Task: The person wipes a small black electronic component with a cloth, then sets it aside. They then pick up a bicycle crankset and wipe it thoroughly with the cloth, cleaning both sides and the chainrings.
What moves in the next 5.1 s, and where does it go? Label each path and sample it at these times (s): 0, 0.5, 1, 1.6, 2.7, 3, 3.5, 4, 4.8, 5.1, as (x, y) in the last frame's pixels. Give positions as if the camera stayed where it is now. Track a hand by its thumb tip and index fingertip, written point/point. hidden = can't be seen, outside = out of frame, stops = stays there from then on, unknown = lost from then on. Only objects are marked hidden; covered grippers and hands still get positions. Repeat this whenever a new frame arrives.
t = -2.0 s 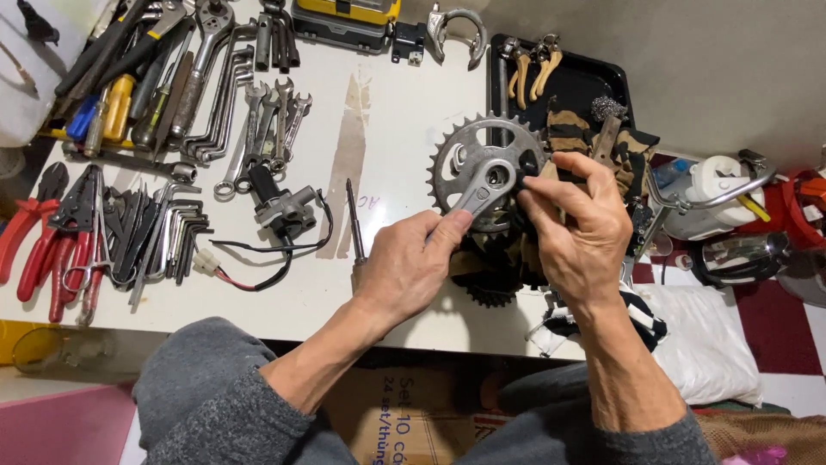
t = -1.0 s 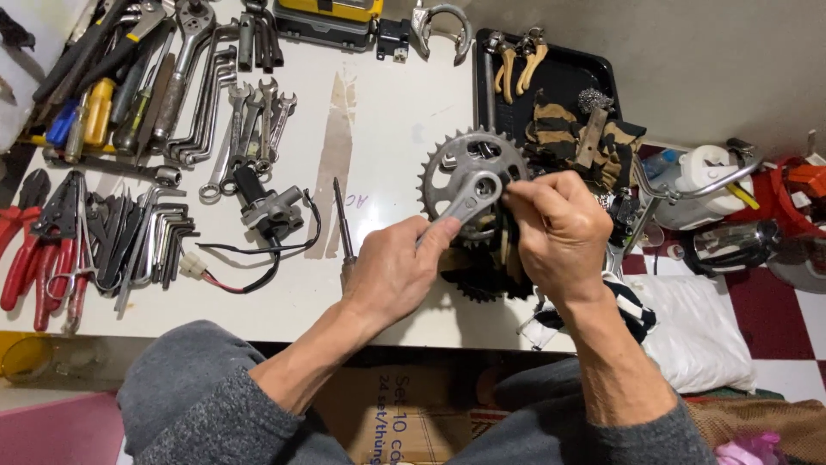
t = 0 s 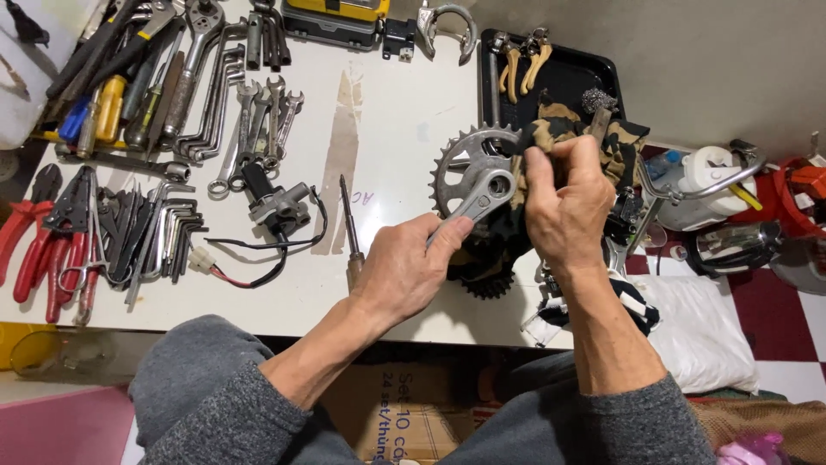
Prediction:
silver bicycle crankset: (487, 191) (492, 200) (497, 205) (496, 227) (492, 223) (495, 229) (495, 232) (486, 216) (469, 199) (476, 187)
camouflage wiping cloth: (529, 174) (533, 160) (567, 174) (531, 203) (555, 189) (530, 197) (537, 212) (527, 227) (533, 185) (553, 174)
left hand: (464, 220)/(448, 262) (470, 223)/(454, 263) (470, 229)/(454, 266) (470, 245)/(444, 272) (465, 242)/(442, 278) (465, 250)/(439, 277) (465, 252)/(443, 277) (459, 239)/(440, 264) (457, 231)/(436, 259) (457, 221)/(441, 247)
right hand: (530, 147)/(543, 153) (520, 163)/(530, 130) (603, 131)/(596, 137) (529, 210)/(531, 151) (581, 161)/(573, 148) (530, 177)/(535, 173) (538, 176)/(545, 190) (533, 176)/(535, 161) (559, 159)/(552, 173) (584, 146)/(555, 129)

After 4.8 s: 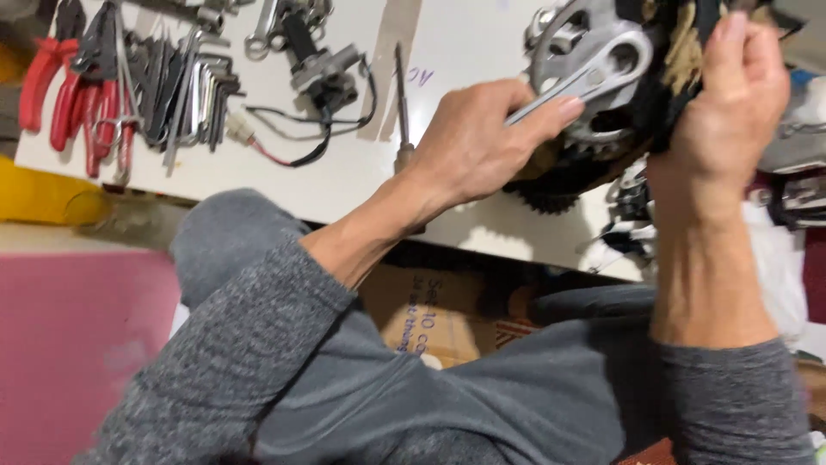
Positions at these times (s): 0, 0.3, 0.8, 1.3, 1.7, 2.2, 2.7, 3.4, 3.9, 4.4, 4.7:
silver bicycle crankset: (598, 67) (613, 49) (615, 89) (608, 102) (612, 89) (599, 143) (596, 157) (598, 142) (597, 139) (605, 140) (594, 158)
camouflage wiping cloth: (679, 65) (722, 45) (686, 100) (693, 113) (691, 110) (701, 42) (691, 54) (736, 51) (708, 66) (720, 67) (729, 49)
left hand: (573, 111)/(527, 151) (576, 96)/(537, 136) (572, 124)/(539, 147) (571, 131)/(534, 151) (575, 122)/(525, 154) (568, 163)/(532, 170) (568, 174)/(530, 178) (567, 159)/(528, 167) (563, 158)/(528, 169) (568, 160)/(534, 172) (568, 173)/(521, 175)
right hand: (737, 23)/(714, 48) outside (701, 48)/(699, 70) (695, 83)/(696, 84) (712, 60)/(703, 66) (695, 58)/(684, 73) (679, 99)/(672, 55) (710, 94)/(721, 57) (674, 106)/(684, 63) (689, 118)/(701, 65) (734, 68)/(725, 29)

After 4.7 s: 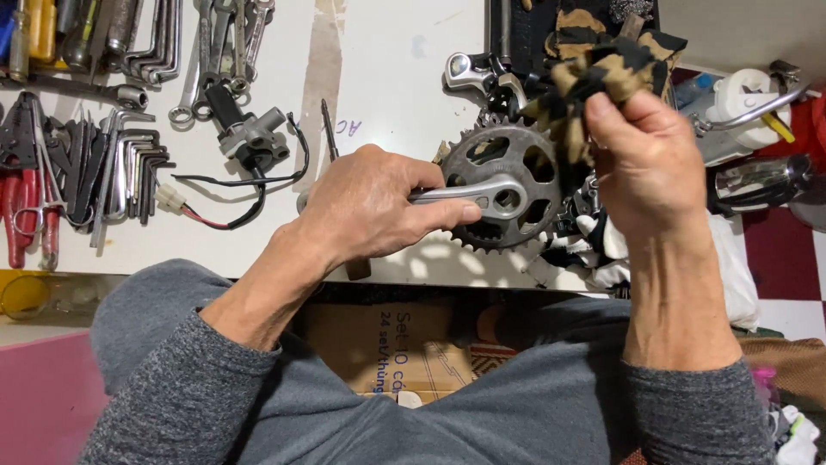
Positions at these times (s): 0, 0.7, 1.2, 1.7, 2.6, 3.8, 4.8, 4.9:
silver bicycle crankset: (496, 194) (498, 192) (475, 168) (460, 177) (435, 172) (451, 215) stops
camouflage wiping cloth: (587, 90) (552, 113) (549, 150) (506, 187) (651, 189) (593, 190) stops
left hand: (473, 212)/(438, 215) (477, 208)/(439, 212) (459, 183)/(429, 194) (444, 190)/(414, 200) (427, 186)/(390, 195) (445, 207)/(416, 218) (450, 219)/(410, 222) (450, 219)/(413, 222)
right hand: (593, 106)/(581, 74) (545, 130)/(541, 111) (560, 146)/(567, 129) (516, 177)/(501, 168) (732, 154)/(747, 116) (494, 226)/(487, 204) (498, 220)/(485, 215) (494, 229)/(483, 224)

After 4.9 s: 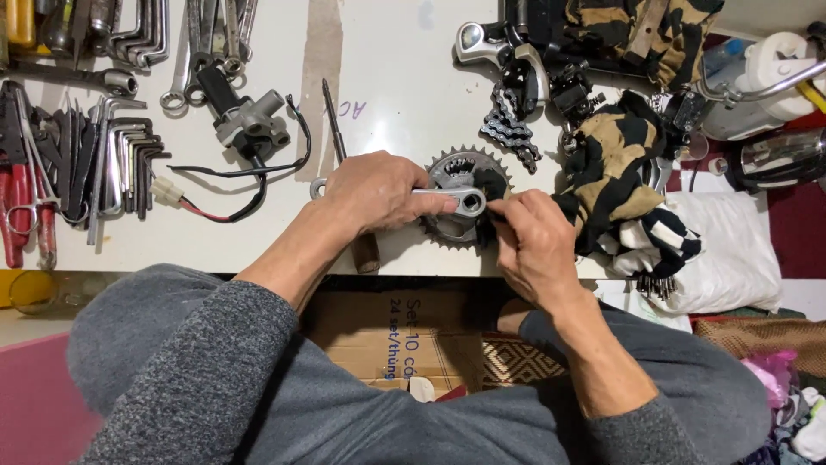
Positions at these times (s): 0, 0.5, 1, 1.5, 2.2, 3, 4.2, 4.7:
left hand: (455, 204)/(416, 207) (466, 202)/(425, 203) (469, 204)/(427, 204) (470, 199)/(431, 200) stops
right hand: (501, 212)/(490, 208) (495, 198)/(490, 186) (493, 193)/(492, 182) (503, 197)/(503, 190) (491, 181)/(492, 173) (492, 188)/(476, 186) (483, 148)/(476, 145) (487, 158)/(484, 151)

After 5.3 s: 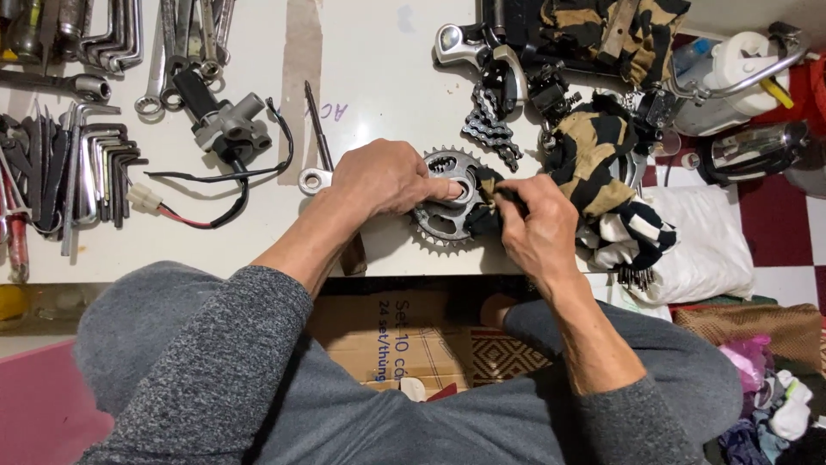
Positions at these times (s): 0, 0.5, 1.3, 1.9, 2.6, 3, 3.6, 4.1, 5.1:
silver bicycle crankset: (447, 196) (449, 196) (477, 173) (503, 120) (439, 49) (416, 39) outside (387, 2) (452, 50)
camouflage wiping cloth: (589, 160) (583, 167) (554, 167) (558, 113) (521, 120) (475, 86) (478, 66) (603, 42) (520, 45)
left hand: (459, 189)/(423, 192) (460, 189)/(423, 194) (484, 178)/(446, 202) (502, 143)/(483, 175) (473, 96)/(446, 116) (443, 96)/(424, 102) (400, 50)/(387, 57) (396, 49)/(411, 72) (457, 92)/(460, 125)
right hand: (499, 195)/(496, 187) (474, 212)/(477, 203) (556, 157)/(566, 136) (531, 125)/(562, 76) (535, 56)/(539, 39) (468, 144)/(476, 68) (528, 119)/(529, 118) outside (501, 60)/(515, 35)

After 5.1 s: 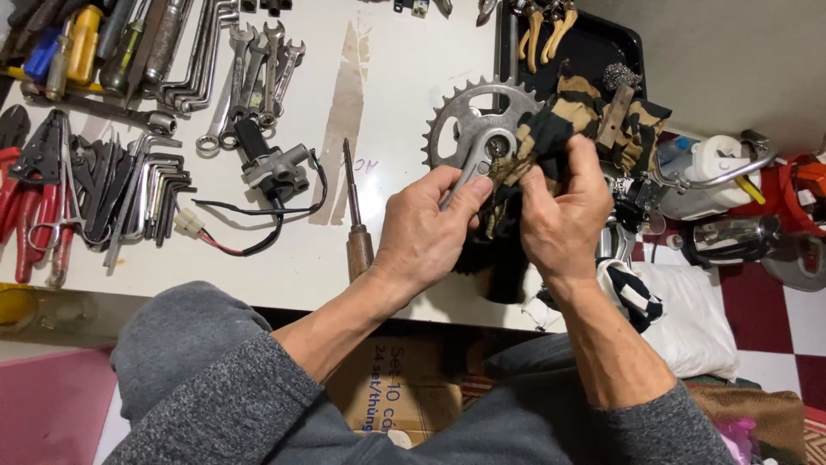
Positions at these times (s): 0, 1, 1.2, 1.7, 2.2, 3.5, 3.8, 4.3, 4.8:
silver bicycle crankset: (485, 146) (490, 161) (501, 172) (498, 164) (500, 167) (504, 181) (504, 186) (509, 190) (511, 186)
camouflage wiping cloth: (539, 149) (529, 177) (537, 190) (529, 225) (538, 209) (550, 197) (552, 193) (567, 191) (563, 194)
left hand: (487, 179)/(484, 203) (487, 191)/(482, 213) (496, 200)/(488, 221) (488, 194)/(480, 217) (494, 194)/(488, 219) (496, 211)/(488, 224) (496, 214)/(488, 228) (496, 220)/(494, 231) (498, 215)/(487, 230)
right hand: (523, 157)/(537, 141) (529, 166)/(528, 153) (538, 146)/(543, 126) (534, 158)/(543, 170) (599, 129)/(567, 168) (608, 118)/(571, 154) (545, 144)/(552, 156) (582, 168)/(575, 161) (577, 153)/(577, 161)

